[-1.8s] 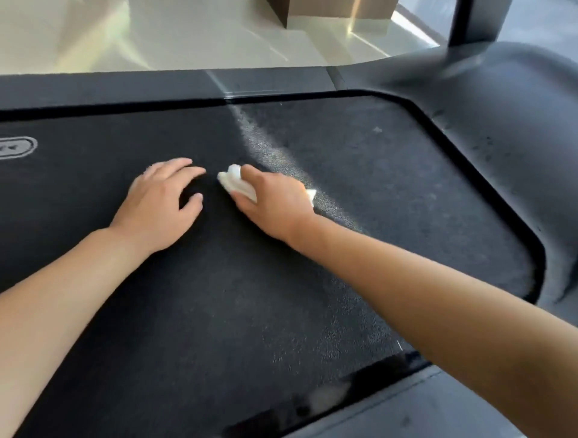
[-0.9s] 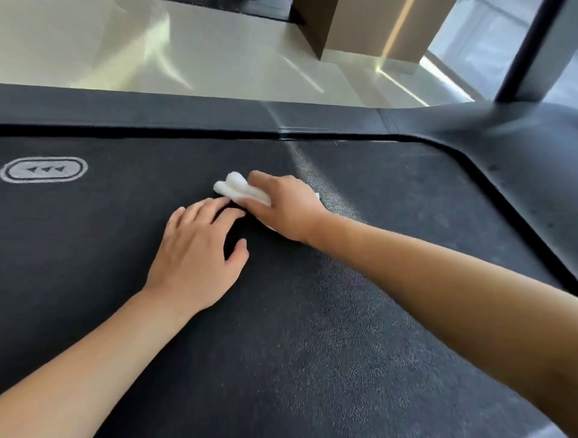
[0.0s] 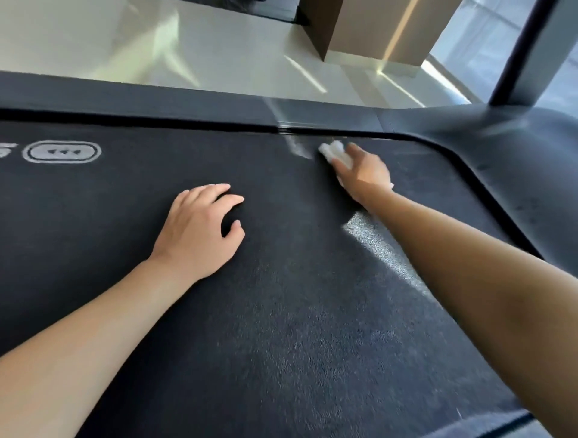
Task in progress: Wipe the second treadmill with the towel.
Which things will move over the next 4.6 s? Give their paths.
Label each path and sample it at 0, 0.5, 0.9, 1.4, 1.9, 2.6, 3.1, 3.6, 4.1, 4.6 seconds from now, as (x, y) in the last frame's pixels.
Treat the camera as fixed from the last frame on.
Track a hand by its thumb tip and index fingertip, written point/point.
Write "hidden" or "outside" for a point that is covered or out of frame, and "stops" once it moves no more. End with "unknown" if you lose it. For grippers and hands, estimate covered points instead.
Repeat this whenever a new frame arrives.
white towel: (339, 154) (289, 305) (456, 197) (323, 275) (466, 255) (552, 286) (442, 366) (517, 357) outside (427, 355)
left hand: (234, 224)/(236, 204) (243, 228)/(245, 208) (315, 256)/(315, 234) (300, 252)/(312, 232) (326, 275)/(328, 253) (369, 327)/(374, 302) (374, 326)/(380, 299) (376, 327)/(379, 299) (373, 327)/(378, 298) (381, 296)/(379, 270)
right hand: (330, 158)/(341, 156) (293, 322)/(310, 316) (451, 197)/(458, 203) (314, 291)/(329, 287) (459, 258)/(475, 267) (537, 285)/(556, 298) (429, 376)/(463, 385) (509, 365)/(542, 383) outside (428, 369)/(445, 373)

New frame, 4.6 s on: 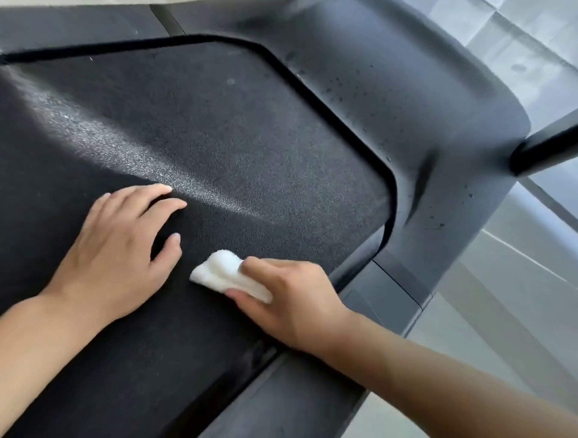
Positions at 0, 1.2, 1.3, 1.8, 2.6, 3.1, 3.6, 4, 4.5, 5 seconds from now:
white towel: (230, 276) (161, 47) (224, 45) (113, 101) (377, 79) (278, 75) (299, 48) (344, 129) (301, 78) (283, 170)
left hand: (176, 235)/(179, 206) (100, 167)/(100, 146) (101, 167)/(101, 146) (102, 170)/(108, 153) (186, 167)/(193, 151) (184, 169)/(192, 152) (187, 169)/(194, 151) (185, 166)/(192, 152) (187, 166)/(193, 151) (170, 173)/(172, 154)
right hand: (231, 290)/(255, 284) (145, 46)/(169, 49) (203, 31)/(227, 45) (111, 109)/(130, 110) (374, 88)/(389, 90) (279, 81)/(293, 83) (301, 52)/(311, 57) (349, 132)/(354, 128) (301, 83)/(311, 87) (287, 179)/(305, 181)

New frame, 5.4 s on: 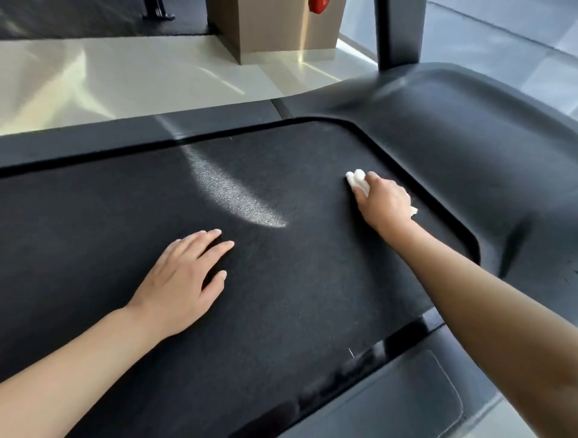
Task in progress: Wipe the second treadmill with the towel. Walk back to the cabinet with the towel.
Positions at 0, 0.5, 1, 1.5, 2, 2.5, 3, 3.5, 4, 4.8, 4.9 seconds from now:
white towel: (360, 183) (123, 227) (32, 294) outside hidden hidden hidden hidden hidden hidden hidden
left hand: (221, 272)/(228, 246) (2, 350)/(29, 303) outside unknown
right hand: (356, 186)/(368, 190) (123, 233)/(141, 231) (39, 305)/(57, 297) outside unknown

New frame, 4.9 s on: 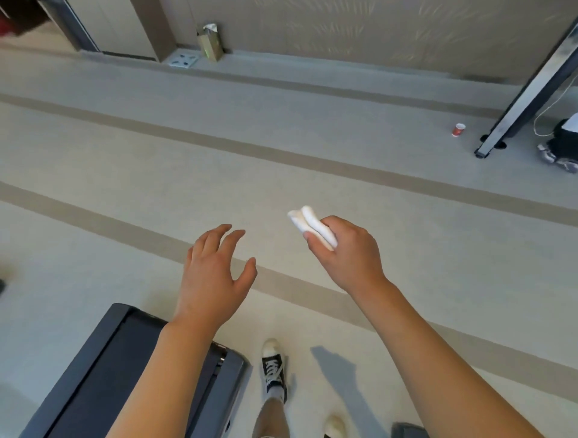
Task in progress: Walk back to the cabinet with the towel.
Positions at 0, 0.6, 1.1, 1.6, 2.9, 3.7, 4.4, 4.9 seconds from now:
white towel: (315, 228) (222, 115) (212, 61) (211, 19) outside outside outside outside
left hand: (250, 259)/(241, 234) (177, 141)/(173, 133) (176, 83)/(170, 76) (185, 32)/(181, 31) outside outside outside outside
right hand: (311, 234)/(329, 244) (220, 119)/(233, 125) (209, 65)/(218, 66) (211, 22)/(218, 22) outside outside outside outside

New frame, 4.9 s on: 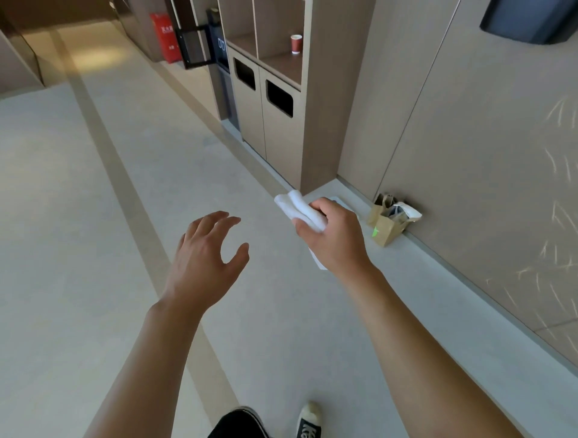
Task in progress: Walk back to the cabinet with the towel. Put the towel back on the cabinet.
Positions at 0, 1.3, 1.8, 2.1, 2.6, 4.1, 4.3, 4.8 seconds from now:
white towel: (303, 213) (281, 60) (289, 47) (282, 43) (285, 49) (294, 70) stops
left hand: (244, 245)/(237, 220) (257, 63)/(255, 60) (269, 45)/(267, 44) (265, 39)/(265, 38) (275, 43)/(279, 41) (293, 68)/(297, 63) (293, 69)/(296, 62) (291, 72)/(295, 71)
right hand: (301, 221)/(315, 224) (280, 62)/(286, 64) (287, 48)/(292, 50) (280, 46)/(285, 46) (283, 49)/(288, 52) (299, 66)/(304, 69) stops

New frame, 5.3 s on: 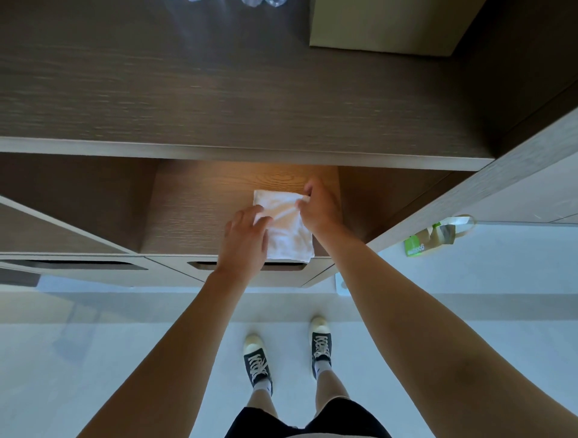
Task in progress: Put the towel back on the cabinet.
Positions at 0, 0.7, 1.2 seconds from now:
white towel: (284, 226) (285, 209) (305, 192)
left hand: (259, 237)/(266, 224) (276, 240)/(279, 221) (295, 226)/(297, 206)
right hand: (302, 199)/(306, 194) (303, 239)/(292, 209) (319, 221)/(315, 189)

